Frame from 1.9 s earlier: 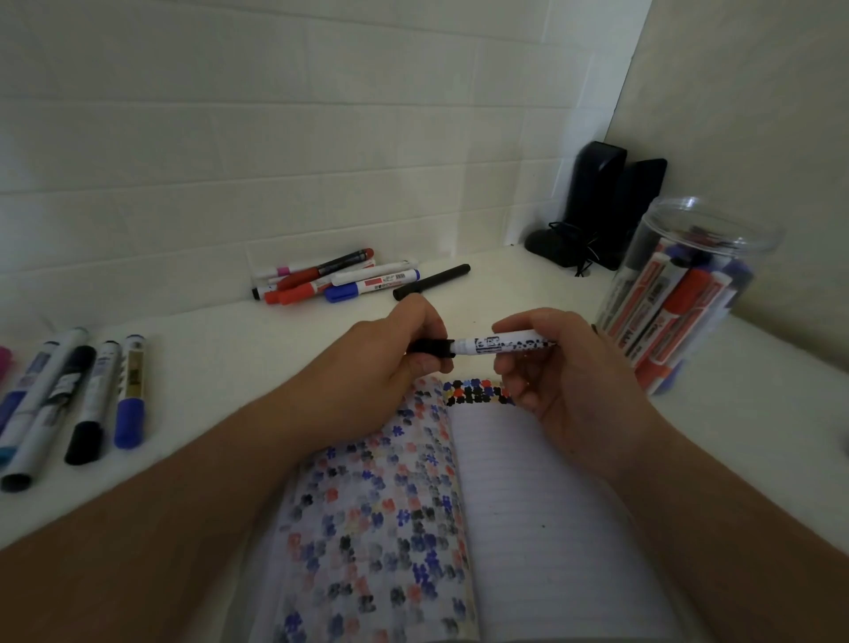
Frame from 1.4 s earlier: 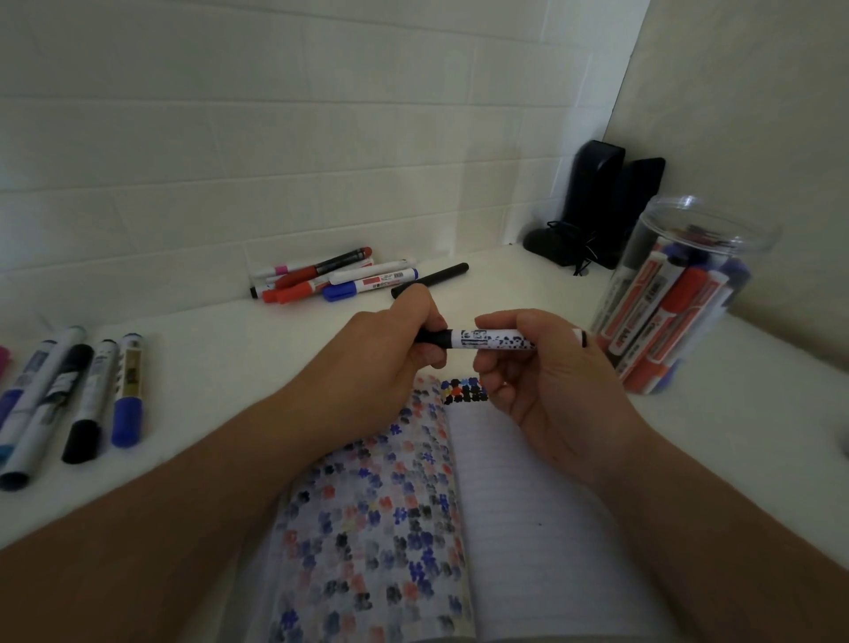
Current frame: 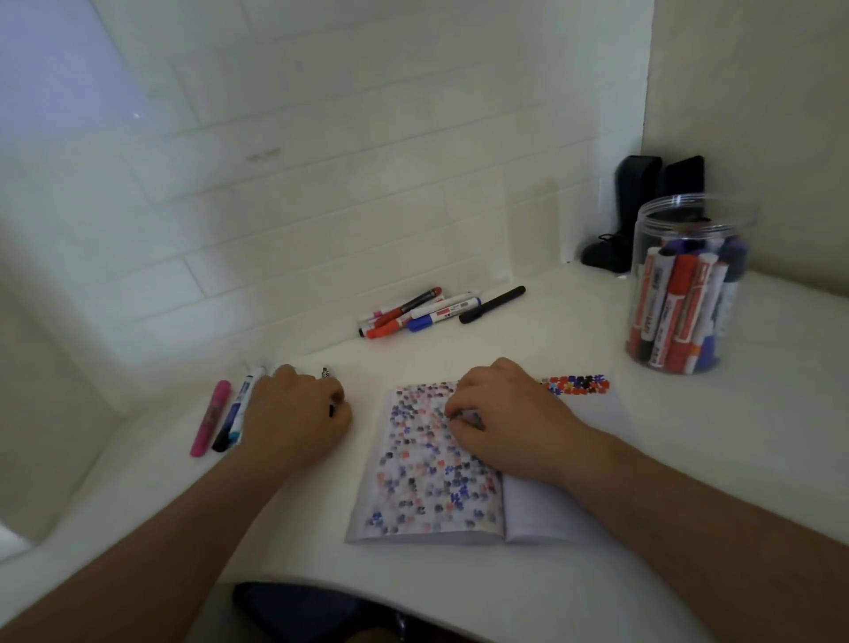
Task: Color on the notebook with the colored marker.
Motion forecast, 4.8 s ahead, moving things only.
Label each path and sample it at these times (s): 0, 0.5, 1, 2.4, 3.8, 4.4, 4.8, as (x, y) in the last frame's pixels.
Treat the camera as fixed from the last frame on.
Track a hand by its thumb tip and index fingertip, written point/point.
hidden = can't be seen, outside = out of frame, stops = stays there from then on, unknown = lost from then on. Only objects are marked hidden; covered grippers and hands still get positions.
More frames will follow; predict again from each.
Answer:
white marker with black cap: (328, 391) (305, 389) stops
slim all-black marker: (494, 304) (494, 304) (495, 307) (552, 356) stops
left hand: (343, 394)/(336, 398) (444, 347)/(445, 331) (485, 308)/(473, 312) (499, 407)/(508, 378) stops
right hand: (446, 415)/(439, 410) (464, 401)/(452, 402) (463, 411)/(457, 410) (509, 372)/(521, 377) stops

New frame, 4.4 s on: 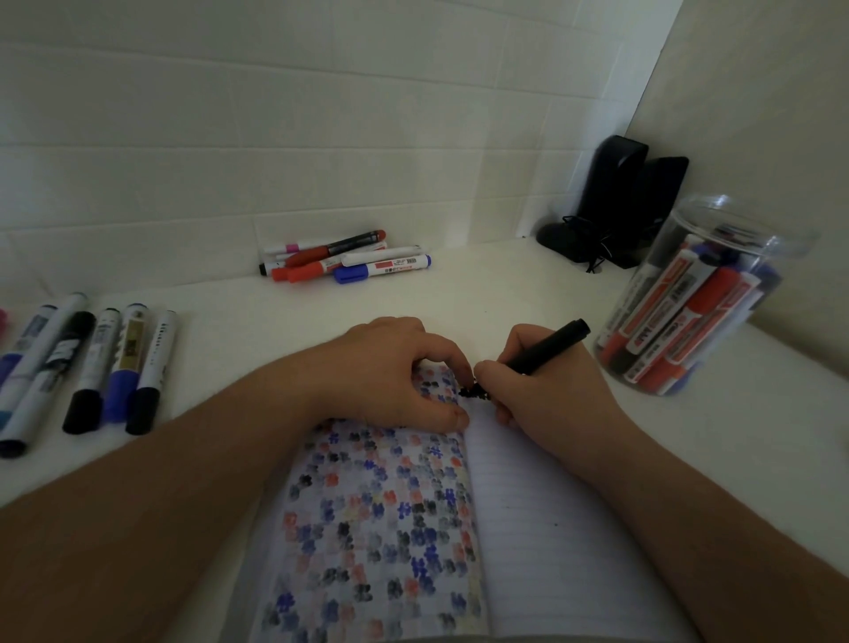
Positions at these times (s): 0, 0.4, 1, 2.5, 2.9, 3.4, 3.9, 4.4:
slim all-black marker: (531, 358) (532, 357) (551, 320) (520, 315) (499, 314) (309, 314) (209, 363) (198, 373)
left hand: (470, 418)/(477, 377) (469, 410)/(476, 370) (455, 324)/(443, 308) (467, 322)/(456, 312) (458, 329)/(463, 333) (307, 334)/(310, 313) (234, 360)/(227, 352) (308, 300)/(317, 282)
right hand: (482, 370)/(500, 381) (480, 368)/(498, 376) (549, 318)/(541, 317) (512, 301)/(506, 317) (491, 310)/(479, 314) (396, 436)/(370, 384) (390, 452)/(374, 422) (412, 414)/(394, 406)

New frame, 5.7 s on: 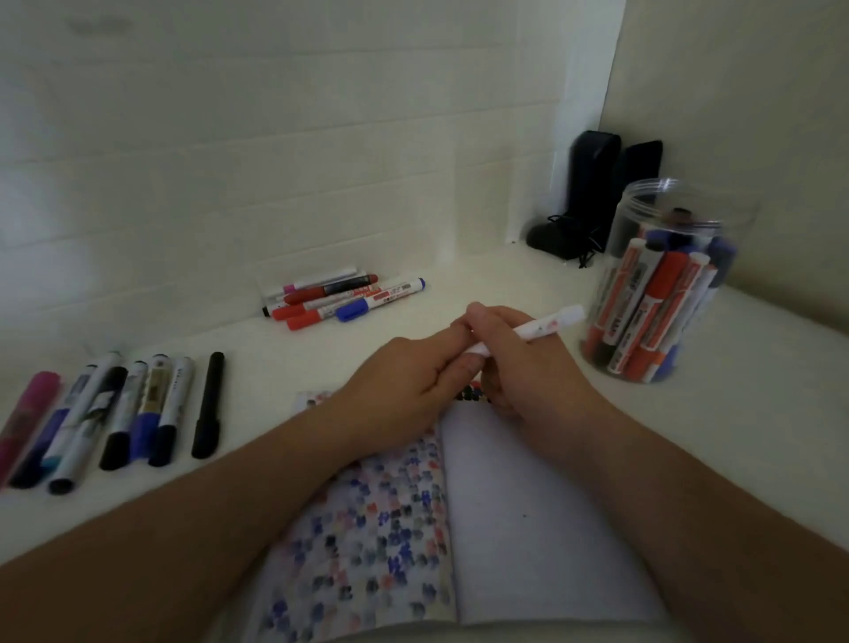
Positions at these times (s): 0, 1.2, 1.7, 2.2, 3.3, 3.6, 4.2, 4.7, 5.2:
slim all-white marker: (517, 334) (516, 362) (520, 359) (516, 360) (527, 348) (535, 343) (500, 337) (486, 338) (416, 297)
left hand: (477, 351)/(494, 318) (451, 431)/(454, 385) (452, 431)/(454, 387) (453, 431)/(454, 387) (455, 431)/(459, 375) (455, 418)/(454, 350) (435, 358)/(428, 341) (439, 354)/(433, 346) (409, 333)/(427, 273)
right hand: (470, 307)/(458, 332) (463, 380)/(484, 387) (471, 379)/(492, 384) (470, 379)/(489, 385) (485, 368)/(509, 375) (489, 353)/(510, 358) (494, 333)/(461, 334) (479, 327)/(487, 347) (422, 348)/(434, 300)

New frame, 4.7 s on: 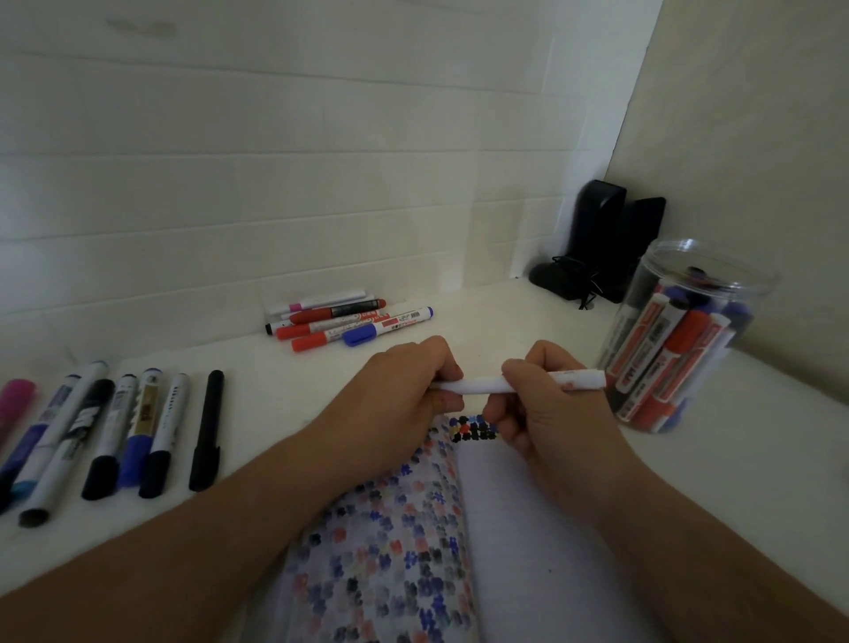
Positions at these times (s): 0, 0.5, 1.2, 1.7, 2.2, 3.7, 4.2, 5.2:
slim all-white marker: (517, 383) (451, 336) (205, 418) (189, 429) stops
white marker with blue cap and red label: (389, 325) (389, 325) (389, 325) (389, 325) (401, 326) (545, 395) (527, 405) (530, 404)
left hand: (458, 392)/(453, 382) (433, 369)/(457, 310) (239, 426)/(199, 437) (354, 355)/(356, 326) (391, 335)/(377, 316) (471, 468)/(471, 423) stops
right hand: (503, 367)/(513, 390) (449, 387)/(464, 339) (391, 481)/(391, 453) (415, 454)/(384, 445) (412, 466)/(386, 452) (486, 409)/(509, 413) (477, 417)/(505, 424) (482, 417)/(511, 424)

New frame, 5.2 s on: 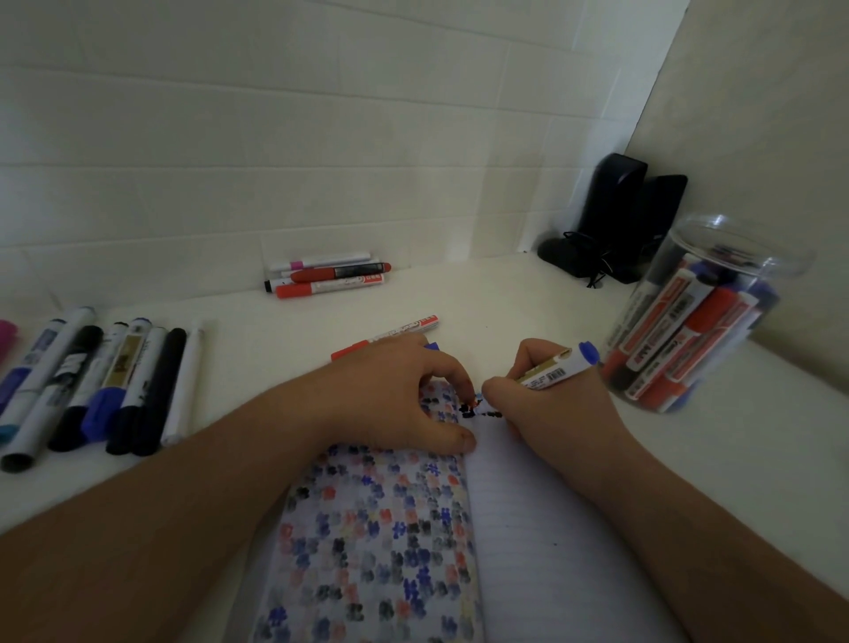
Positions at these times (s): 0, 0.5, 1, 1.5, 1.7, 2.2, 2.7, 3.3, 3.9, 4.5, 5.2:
white marker with blue cap and red label: (541, 377) (541, 377) (537, 377) (564, 346) (550, 349) (533, 351) (529, 346) (607, 265) (807, 194) (733, 228) (673, 296)
left hand: (479, 440)/(479, 393) (479, 441)/(478, 392) (480, 440)/(478, 391) (455, 364)/(452, 342) (466, 369)/(464, 350) (475, 368)/(474, 347) (484, 359)/(476, 342) (501, 398)/(492, 371) (485, 384)/(492, 361) (481, 385)/(487, 363) (465, 382)/(467, 373)
right hand: (491, 387)/(521, 395) (488, 388)/(519, 394) (487, 391)/(522, 396) (545, 319)/(535, 338) (551, 331)/(520, 339) (542, 335)/(525, 340) (524, 329)/(525, 350) (584, 294)/(565, 288) (831, 158)/outside (749, 173)/(787, 160) (691, 235)/(711, 242)

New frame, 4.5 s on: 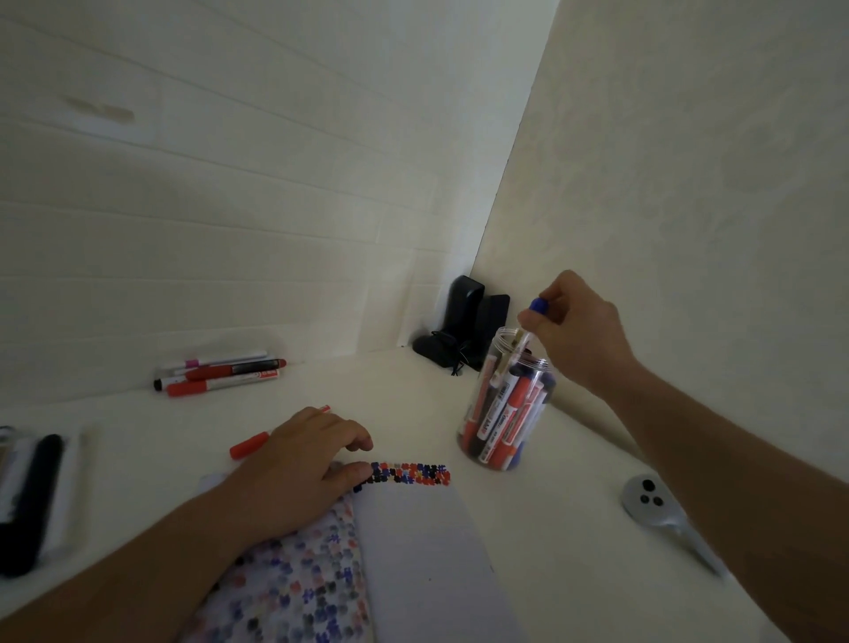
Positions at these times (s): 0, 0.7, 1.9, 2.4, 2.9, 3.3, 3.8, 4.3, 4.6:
white marker with blue cap and red label: (520, 342) (495, 384) (488, 402) stops
slim white marker with red cap: (279, 432) (279, 432) (294, 433) (405, 435) (431, 425) (431, 441) (422, 448) stops
left hand: (370, 461)/(374, 443) (356, 461)/(358, 453) (295, 424)/(286, 425) (387, 446)/(396, 454) (399, 469)/(385, 430) (382, 513)/(366, 466) stops
right hand: (525, 310)/(542, 304) (502, 344)/(514, 348) (422, 409)/(414, 392) (390, 412)/(362, 402) (405, 411)/(388, 402) (390, 458)/(402, 459) (386, 464)/(403, 468) stops

